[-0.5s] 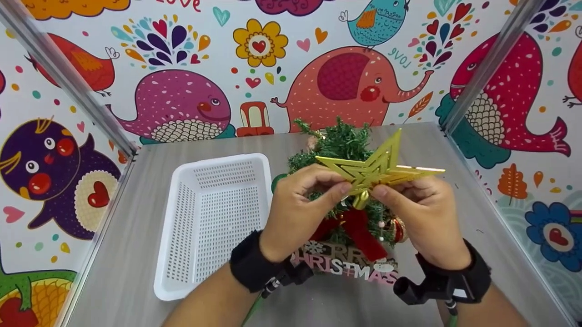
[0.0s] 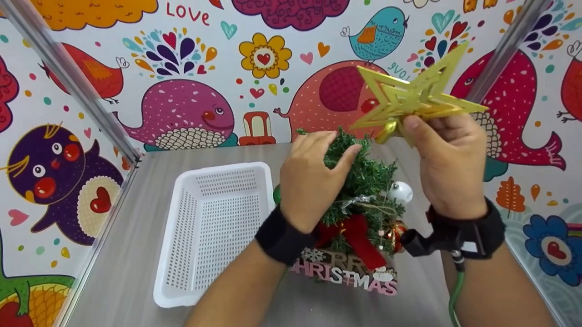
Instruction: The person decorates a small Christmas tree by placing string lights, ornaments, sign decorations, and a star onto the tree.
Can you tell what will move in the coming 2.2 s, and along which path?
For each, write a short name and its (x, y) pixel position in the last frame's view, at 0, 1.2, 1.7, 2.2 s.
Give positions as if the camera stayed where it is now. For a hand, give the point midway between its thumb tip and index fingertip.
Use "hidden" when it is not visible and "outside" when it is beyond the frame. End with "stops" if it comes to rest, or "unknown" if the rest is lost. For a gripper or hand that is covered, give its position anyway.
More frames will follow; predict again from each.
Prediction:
gold star tree topper: (414, 98) (356, 101) (357, 105) (354, 109)
left hand: (347, 144) (351, 146) (329, 134) (329, 135)
right hand: (412, 115) (360, 115) (359, 119) (356, 122)

